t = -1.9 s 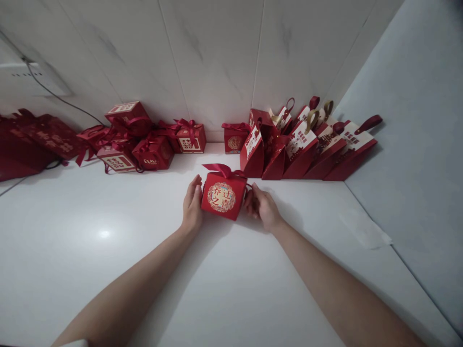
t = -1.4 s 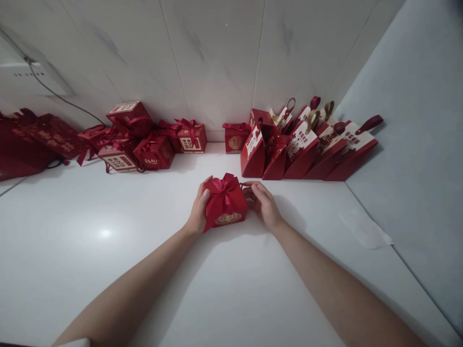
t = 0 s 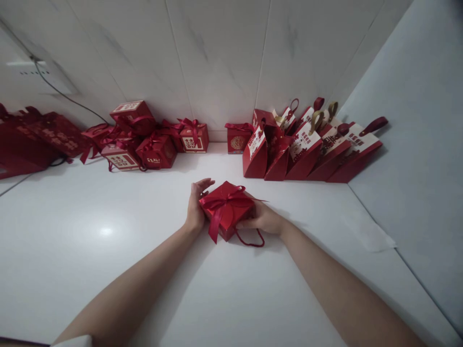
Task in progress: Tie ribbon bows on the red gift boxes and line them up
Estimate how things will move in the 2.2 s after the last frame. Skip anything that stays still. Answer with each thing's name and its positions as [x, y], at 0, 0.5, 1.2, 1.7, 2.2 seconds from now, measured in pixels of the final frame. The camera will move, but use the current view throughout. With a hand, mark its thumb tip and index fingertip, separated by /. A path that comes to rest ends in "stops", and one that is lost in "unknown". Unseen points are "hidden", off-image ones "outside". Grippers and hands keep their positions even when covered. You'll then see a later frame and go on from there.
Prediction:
red gift box with bow and cord handles: [227, 209] [225, 192] [228, 205] [227, 208] [214, 213]
left hand: [193, 184]/[210, 182] [205, 185]/[213, 176] [186, 182]/[201, 179] [187, 168]/[189, 160] [198, 210]/[212, 171]
right hand: [237, 226]/[230, 196] [244, 195]/[247, 178] [265, 185]/[259, 178] [261, 184]/[254, 183] [260, 185]/[253, 185]

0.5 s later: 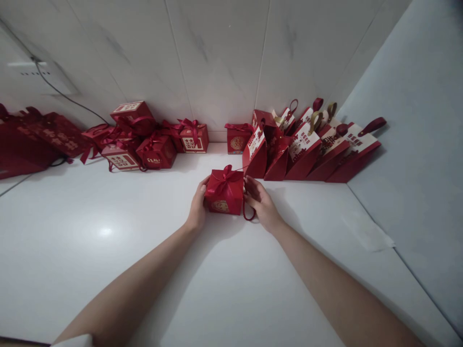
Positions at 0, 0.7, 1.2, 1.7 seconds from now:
red gift box with bow and cord handles: [225, 192] [228, 205] [227, 208] [214, 213]
left hand: [205, 185]/[213, 176] [186, 182]/[201, 179] [187, 169]/[190, 160] [198, 210]/[212, 171]
right hand: [244, 195]/[247, 178] [264, 185]/[258, 178] [260, 184]/[254, 183] [259, 185]/[253, 185]

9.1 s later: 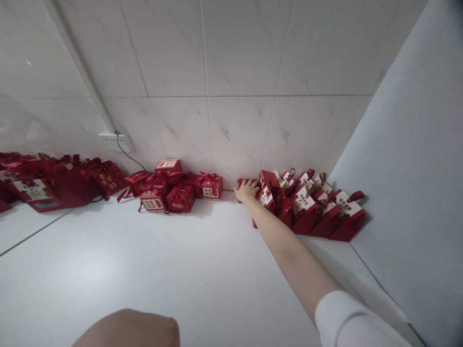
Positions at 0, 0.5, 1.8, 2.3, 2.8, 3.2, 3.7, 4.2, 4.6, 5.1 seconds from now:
red gift box with bow and round gold emblem: [245, 188] [227, 238] [236, 253] [238, 256] [235, 257] [232, 260] stops
right hand: [235, 187]/[245, 180] [232, 248]/[217, 230] [236, 277]/[235, 273] [255, 285]/[259, 291] [227, 276]/[231, 266] [248, 267]/[249, 276] [252, 273]/[250, 283] [250, 281]/[250, 294] [251, 293]/[244, 299] [262, 310]/[273, 321]

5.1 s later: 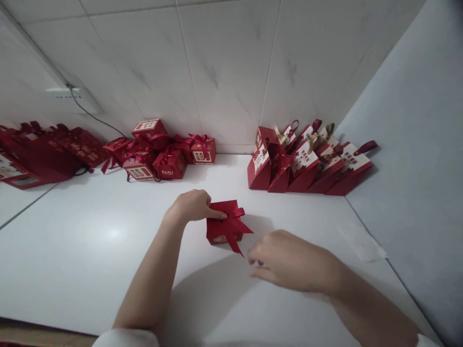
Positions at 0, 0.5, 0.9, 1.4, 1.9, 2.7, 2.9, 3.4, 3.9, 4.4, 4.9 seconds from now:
left hand: [227, 216]/[204, 215] [224, 219]/[198, 220] [227, 223]/[200, 222] [227, 213]/[200, 218] [233, 219]/[208, 220] [234, 221]/[210, 220] [233, 220]/[210, 221] [232, 219]/[209, 220] [238, 224]/[215, 221] [239, 217]/[212, 216] [239, 219]/[215, 217]
right hand: [252, 263]/[262, 270] [244, 241]/[253, 252] [241, 253]/[249, 270] [241, 271]/[249, 279] [248, 207]/[250, 213] [239, 213]/[247, 226] [238, 217]/[244, 232] [237, 226]/[236, 236] [238, 206]/[253, 215] [241, 213]/[246, 214] [242, 207]/[239, 204]

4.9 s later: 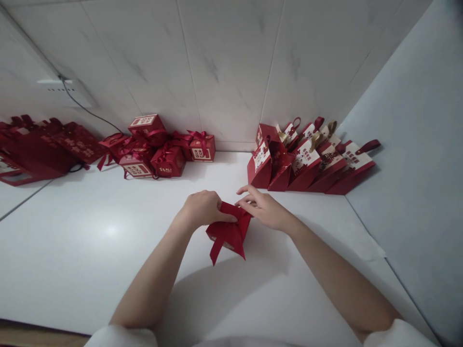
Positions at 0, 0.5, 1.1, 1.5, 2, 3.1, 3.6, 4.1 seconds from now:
left hand: [238, 219]/[213, 217] [238, 217]/[211, 219] [222, 212]/[216, 218] [235, 218]/[208, 217] [226, 217]/[210, 222] [232, 220]/[211, 215] [233, 220]/[210, 215] [218, 207]/[213, 212]
right hand: [241, 206]/[238, 203] [238, 210]/[247, 211] [239, 206]/[250, 211] [240, 210]/[250, 214] [241, 211]/[251, 214] [237, 218]/[247, 215] [248, 204]/[257, 202] [246, 219]/[243, 196]

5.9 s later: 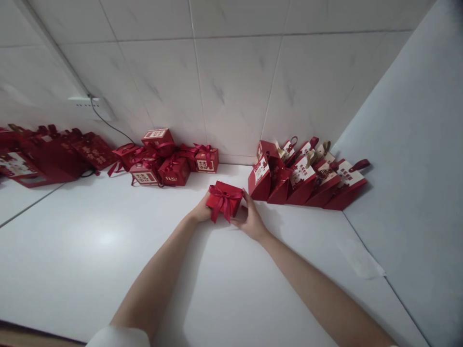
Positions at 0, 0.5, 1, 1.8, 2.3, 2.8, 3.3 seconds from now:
red gift box with bow and round gold emblem: [225, 200] [228, 206] [232, 209] [235, 205] [230, 201] [232, 198] [230, 202]
left hand: [225, 212]/[224, 191] [228, 214]/[220, 185] [231, 225]/[226, 196] [222, 217]/[225, 197] [215, 208]/[224, 201] [218, 207]/[217, 190] [216, 206]/[224, 201]

